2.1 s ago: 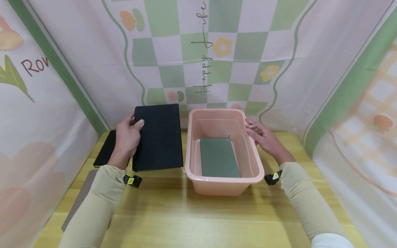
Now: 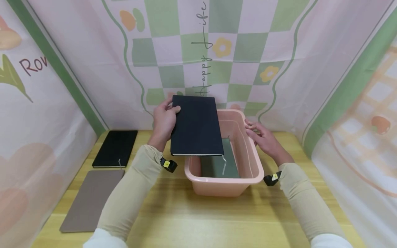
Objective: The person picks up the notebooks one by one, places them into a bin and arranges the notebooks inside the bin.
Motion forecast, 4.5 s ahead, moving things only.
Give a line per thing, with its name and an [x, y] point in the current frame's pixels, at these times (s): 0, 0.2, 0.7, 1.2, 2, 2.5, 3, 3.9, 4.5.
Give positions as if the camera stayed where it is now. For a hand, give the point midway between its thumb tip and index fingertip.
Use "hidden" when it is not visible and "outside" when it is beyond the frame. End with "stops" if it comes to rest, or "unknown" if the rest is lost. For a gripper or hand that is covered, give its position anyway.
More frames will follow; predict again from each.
black notebook: [196, 125] [200, 124] [204, 124] [211, 127] [218, 131] [222, 134] [224, 135] [223, 140] [221, 144]
left hand: [185, 100] [188, 100] [193, 101] [201, 103] [211, 105] [214, 106] [215, 108] [216, 114] [217, 117]

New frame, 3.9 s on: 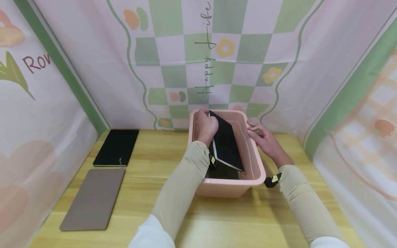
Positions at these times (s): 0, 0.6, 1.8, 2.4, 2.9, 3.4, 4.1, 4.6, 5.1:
black notebook: [225, 141] [222, 145] [224, 149] [223, 153] [223, 153] [223, 154] [220, 158] [216, 157] [216, 157]
left hand: [218, 114] [219, 117] [221, 124] [223, 128] [222, 129] [222, 130] [233, 127] [236, 118] [238, 107]

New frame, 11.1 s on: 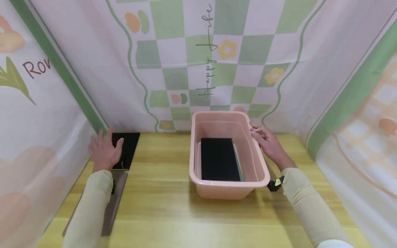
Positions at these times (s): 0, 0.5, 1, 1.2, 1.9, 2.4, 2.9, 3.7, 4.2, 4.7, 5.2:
left hand: [125, 132] [124, 140] [123, 148] [122, 150] [121, 155] [118, 161] [116, 161] [116, 158] [116, 155] [116, 153] [117, 146]

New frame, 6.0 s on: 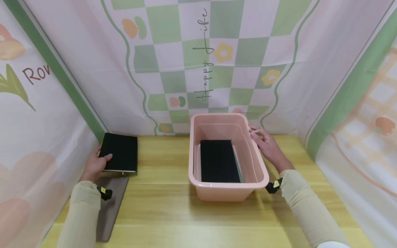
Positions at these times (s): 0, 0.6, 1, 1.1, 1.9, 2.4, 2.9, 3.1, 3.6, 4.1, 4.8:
black notebook: [118, 152] [118, 149] [118, 147] [118, 147] [121, 142] [121, 140] [121, 137] [123, 135] [128, 132] [137, 129] [151, 125]
left hand: [115, 149] [113, 146] [114, 144] [114, 143] [115, 139] [115, 138] [114, 135] [115, 134] [119, 131] [128, 127] [141, 123]

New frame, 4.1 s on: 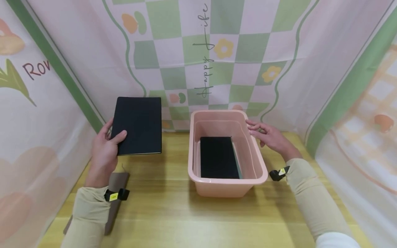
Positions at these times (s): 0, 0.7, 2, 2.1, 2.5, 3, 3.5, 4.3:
black notebook: [137, 125] [151, 122] [171, 116] [174, 116] [179, 115] [186, 115] [197, 113] [211, 113]
left hand: [128, 124] [141, 120] [162, 112] [164, 111] [170, 110] [178, 108] [189, 105] [202, 103]

